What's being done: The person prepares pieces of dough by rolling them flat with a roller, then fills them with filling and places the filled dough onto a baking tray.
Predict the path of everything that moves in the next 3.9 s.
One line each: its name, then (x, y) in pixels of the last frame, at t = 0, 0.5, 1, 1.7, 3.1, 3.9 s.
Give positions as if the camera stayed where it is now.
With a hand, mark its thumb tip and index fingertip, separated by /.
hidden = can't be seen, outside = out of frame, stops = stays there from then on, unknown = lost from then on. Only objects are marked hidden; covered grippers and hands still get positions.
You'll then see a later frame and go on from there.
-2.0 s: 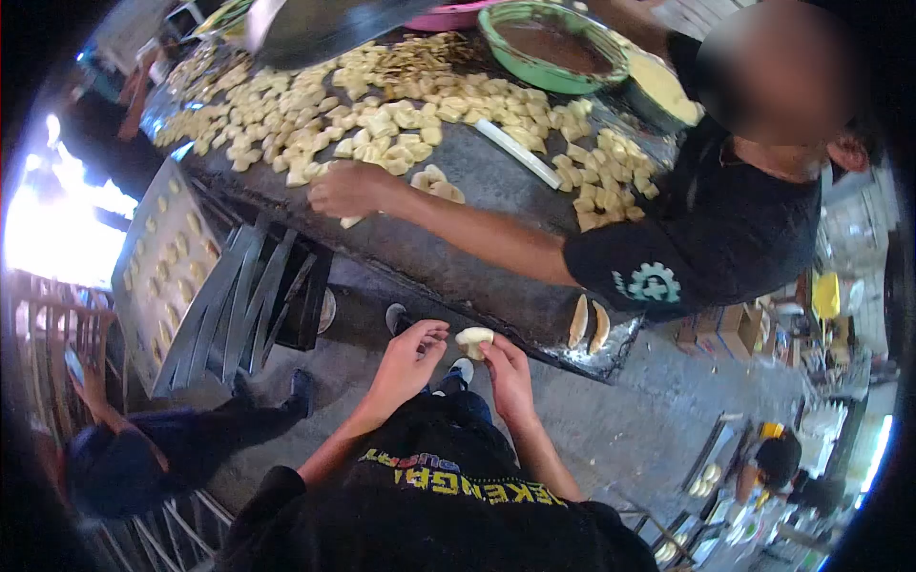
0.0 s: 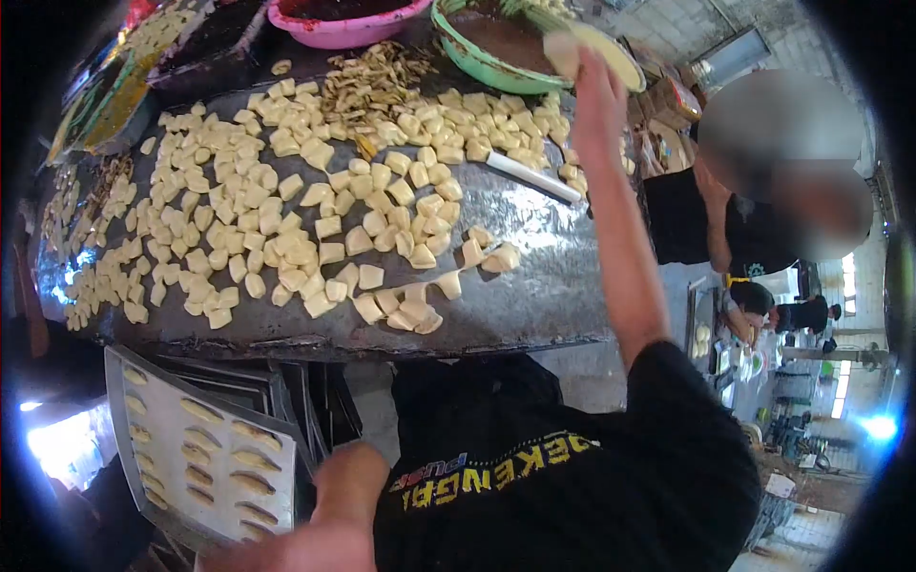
filled dough piece: (563, 53) (532, 47) (512, 43) (500, 346) (395, 283) (460, 309)

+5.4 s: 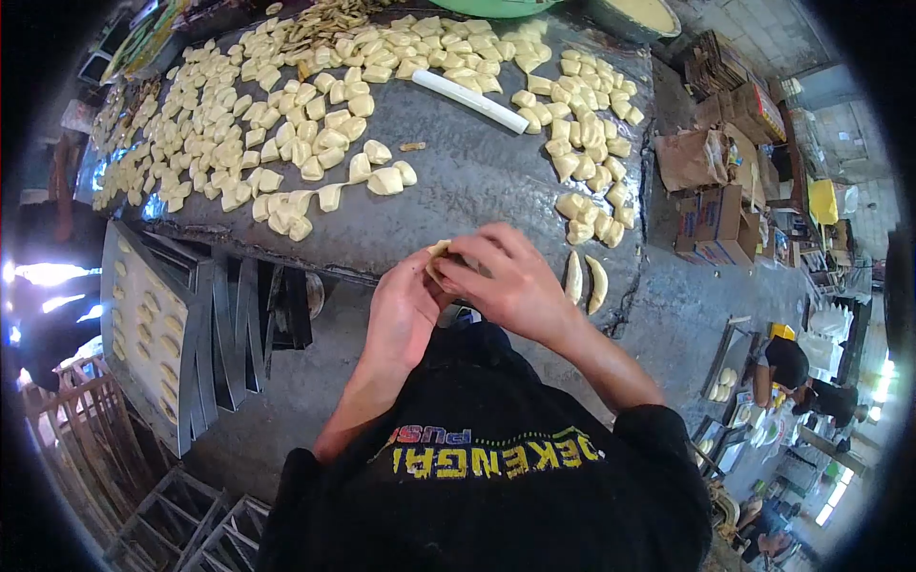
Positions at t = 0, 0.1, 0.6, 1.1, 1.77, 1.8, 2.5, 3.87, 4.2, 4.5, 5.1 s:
filled dough piece: (441, 260) (446, 261) (400, 240) (423, 266) (367, 258) (367, 257) (423, 246) (443, 241) stops
white rolling pin: (469, 102) (469, 102) (469, 102) (469, 102) (469, 102) (469, 102) (469, 102) (451, 202) (443, 232) (442, 203) (442, 211)
pale dough chunk: (385, 182) (385, 182) (385, 182) (385, 182) (350, 123) (342, 95) hidden hidden hidden hidden hidden
left hand: (416, 255)/(446, 245) (415, 245)/(447, 238) (380, 228)/(404, 219) (414, 265)/(429, 260) (345, 252)/(357, 244) (344, 249)/(355, 242) (393, 232)/(411, 233) (316, 145)/(308, 117) (398, 245)/(412, 206) (430, 185)/(419, 141) (416, 202)/(422, 168)
right hand: (460, 291)/(446, 264) (469, 288)/(453, 255) (392, 240)/(394, 210) (435, 269)/(437, 261) (349, 133)/(352, 106) (338, 109)/(343, 81) (438, 235)/(438, 229) (489, 224)/(485, 195) (463, 246)/(457, 215) (463, 191)/(477, 152) (485, 232)/(471, 200)

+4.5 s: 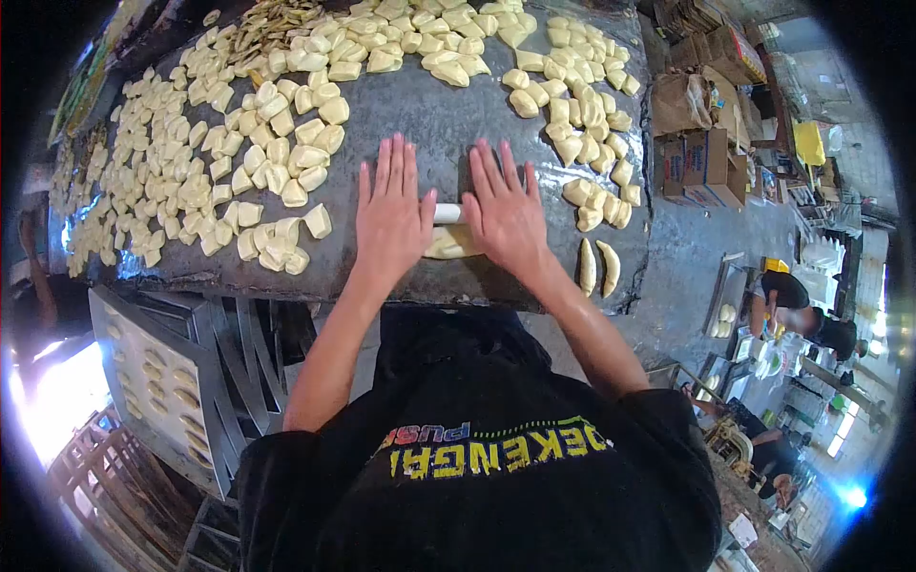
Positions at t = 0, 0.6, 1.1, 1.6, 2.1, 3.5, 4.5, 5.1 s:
white rolling pin: (448, 213) (451, 223) (451, 197) (455, 223) (451, 244) (451, 249) (434, 264) (528, 194)
left hand: (431, 194)/(410, 146) (421, 217)/(421, 179) (430, 166)/(411, 115) (425, 205)/(404, 158) (417, 262)/(413, 236) (410, 269)/(416, 241) (405, 292)/(410, 258) (427, 290)/(423, 264)
right hand: (468, 196)/(478, 151) (499, 239)/(481, 209) (476, 169)/(490, 126) (494, 249)/(485, 219) (504, 272)/(483, 242) (507, 277)/(495, 246) (503, 296)/(484, 275) (559, 252)/(568, 230)

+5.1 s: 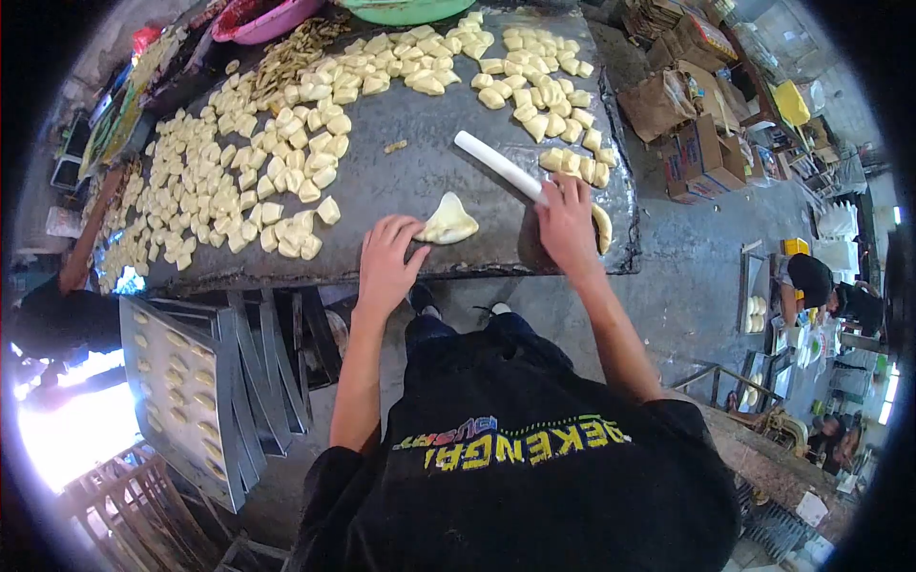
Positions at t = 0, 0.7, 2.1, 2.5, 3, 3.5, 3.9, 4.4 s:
filled dough piece: (448, 223) (446, 217) (627, 213) stops
filled dough piece: (600, 174) (600, 174) (600, 174) (641, 178) (600, 249) (547, 227) outside hidden
white rolling pin: (508, 169) (528, 150) stops
left hand: (424, 253)/(417, 227) (405, 182)/(388, 156) (517, 260)/(515, 233) (595, 180)/(606, 158) (602, 243)/(612, 218) (585, 217)/(580, 198) (369, 140)/(349, 106) (330, 177)/(333, 162)
right hand: (541, 206)/(542, 182) (472, 186)/(474, 168) (649, 217)/(653, 208) (651, 179)/(653, 176) (613, 251)/(615, 237) (603, 213)/(578, 196) outside outside

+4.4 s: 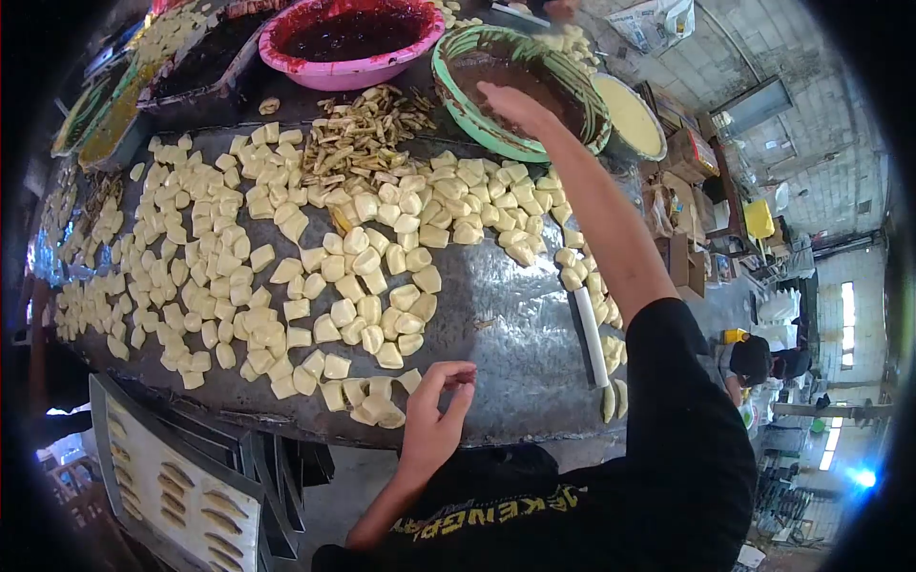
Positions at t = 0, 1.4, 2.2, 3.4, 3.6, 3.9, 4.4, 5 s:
filled dough piece: hidden (442, 415) (536, 435) (501, 376) stops
white rolling pin: (590, 333) (590, 333) (590, 333) (590, 333) (590, 333) (587, 332) (515, 375) (515, 326)
left hand: (467, 390)/(470, 372) (430, 427)/(434, 403) (549, 446)/(549, 427) (490, 394)/(490, 371) (494, 402)/(488, 370) (490, 404)/(479, 375) (477, 396)/(491, 370) (503, 288)/(493, 246)
right hand: (477, 84)/(481, 95) (492, 323)/(488, 311) (571, 465)/(578, 456) (537, 390)/(543, 370) (562, 386)/(579, 359) (590, 350)/(598, 339) (531, 390)/(525, 368) (530, 302)/(538, 266)

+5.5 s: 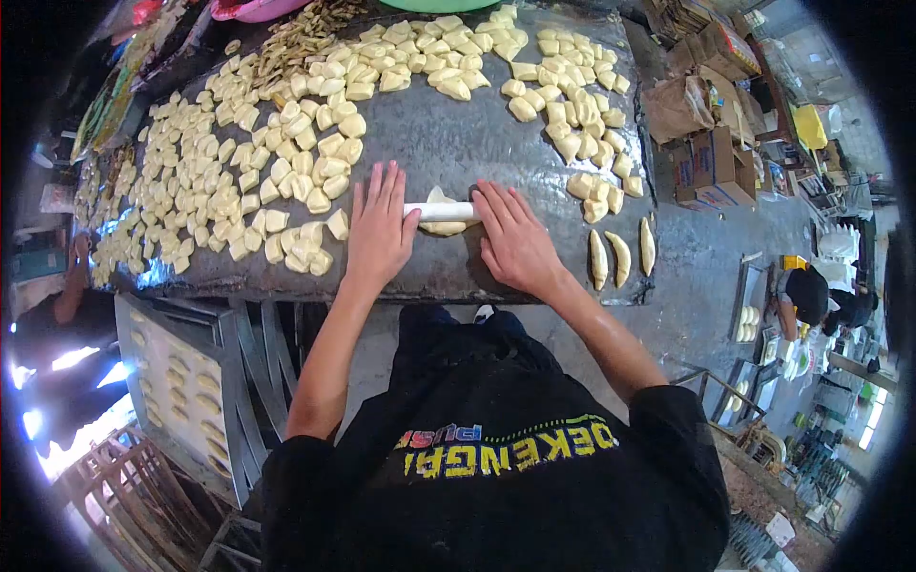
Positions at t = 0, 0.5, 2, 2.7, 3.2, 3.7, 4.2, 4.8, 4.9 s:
filled dough piece: (445, 222) (445, 222) (445, 222) (445, 222) (449, 233) (442, 224) (436, 171) (551, 245) (581, 257)
white rolling pin: (445, 212) (444, 206) (436, 167) (446, 236) (479, 170) (468, 96) stops
left hand: (415, 211)/(399, 171) (406, 227)/(401, 196) (399, 134)/(369, 98) (418, 272)/(416, 240) (435, 276)/(428, 257) (409, 224)/(389, 207) (362, 118)/(344, 91) (383, 287)/(377, 266) (408, 357)/(412, 352)
right hand: (487, 241)/(478, 199) (492, 228)/(473, 196) (459, 155)/(456, 121) (509, 254)/(481, 228) (516, 220)/(507, 198) (471, 210)/(473, 197) (452, 135)/(453, 116) (565, 247)/(569, 231) (605, 276)/(610, 264)

